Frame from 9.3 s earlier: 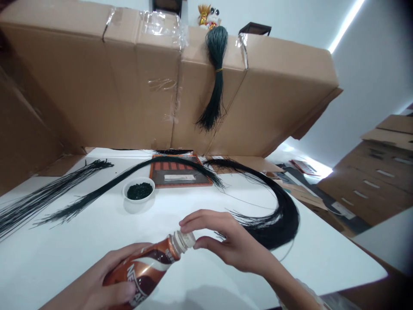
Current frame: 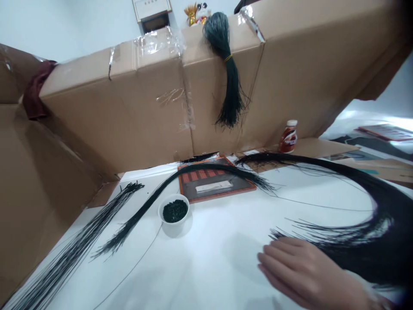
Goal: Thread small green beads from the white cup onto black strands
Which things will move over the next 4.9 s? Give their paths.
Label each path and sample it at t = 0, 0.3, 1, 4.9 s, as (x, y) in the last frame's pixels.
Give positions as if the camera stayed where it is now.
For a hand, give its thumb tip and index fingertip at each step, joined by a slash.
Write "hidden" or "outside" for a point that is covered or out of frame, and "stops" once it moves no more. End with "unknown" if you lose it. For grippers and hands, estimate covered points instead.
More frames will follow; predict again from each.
single long black strand: (132, 270) (156, 227) (216, 258) (250, 281)

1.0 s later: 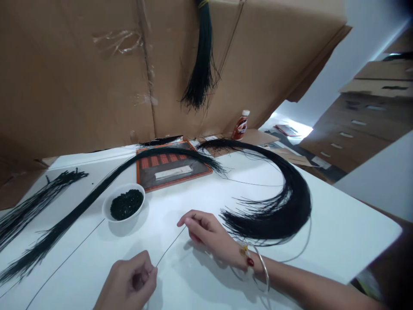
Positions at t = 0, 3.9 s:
single long black strand: (169, 247) (199, 257)
left hand: (159, 268)/(142, 282) (206, 261)/(214, 266)
right hand: (183, 217)/(179, 228) (284, 246)/(279, 253)

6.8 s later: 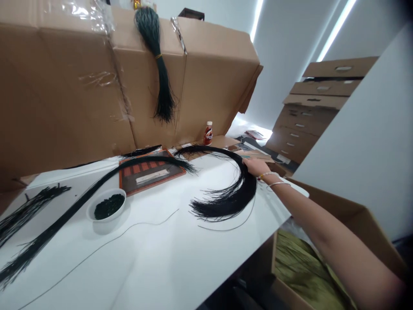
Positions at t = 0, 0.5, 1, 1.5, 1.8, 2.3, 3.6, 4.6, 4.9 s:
single long black strand: (92, 253) (92, 253) (53, 255) (55, 249) (54, 250) (54, 248) (53, 249) (46, 262) (55, 255)
right hand: (241, 167)/(242, 162) (259, 173)/(246, 163) (152, 253)/(151, 254) (133, 234)/(136, 234) (136, 229)/(140, 230) (138, 223)/(145, 228) (135, 226)/(144, 231) (130, 200)/(130, 199) (114, 199)/(113, 198)

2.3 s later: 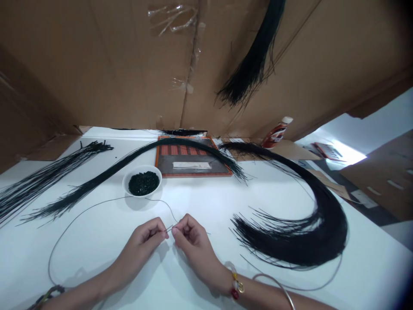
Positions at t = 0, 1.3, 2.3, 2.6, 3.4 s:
single long black strand: (90, 206) (90, 207) (83, 213) (91, 210) (94, 206)
left hand: (168, 229)/(160, 242) (165, 222)/(160, 235) (154, 210)/(154, 225) (154, 212)/(153, 223) (156, 213)/(152, 221)
right hand: (171, 225)/(177, 233) (168, 228)/(175, 235) (167, 192)/(167, 190) (148, 179)/(147, 177) (147, 190)/(147, 191)

